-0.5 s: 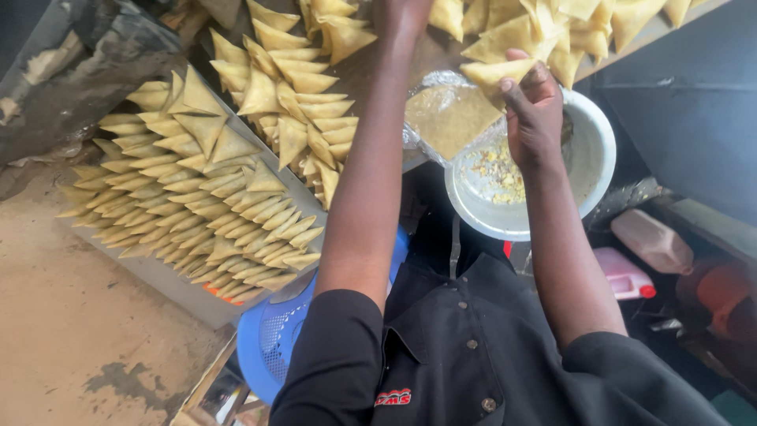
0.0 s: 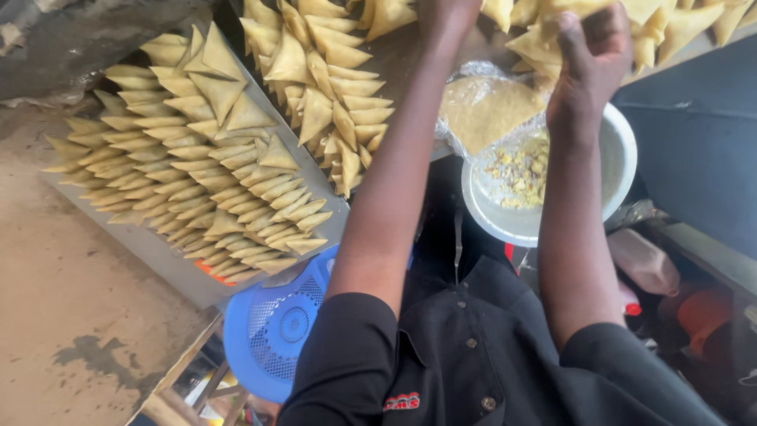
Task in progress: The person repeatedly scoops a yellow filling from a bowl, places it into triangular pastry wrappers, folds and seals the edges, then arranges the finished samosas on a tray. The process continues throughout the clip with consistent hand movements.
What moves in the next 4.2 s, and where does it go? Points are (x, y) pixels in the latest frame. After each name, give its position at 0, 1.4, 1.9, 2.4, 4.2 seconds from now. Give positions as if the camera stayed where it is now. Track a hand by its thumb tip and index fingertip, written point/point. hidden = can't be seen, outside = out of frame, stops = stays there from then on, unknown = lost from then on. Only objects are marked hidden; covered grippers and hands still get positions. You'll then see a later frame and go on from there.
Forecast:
left hand: (445, 6)/outside (310, 87)/(297, 89) unknown

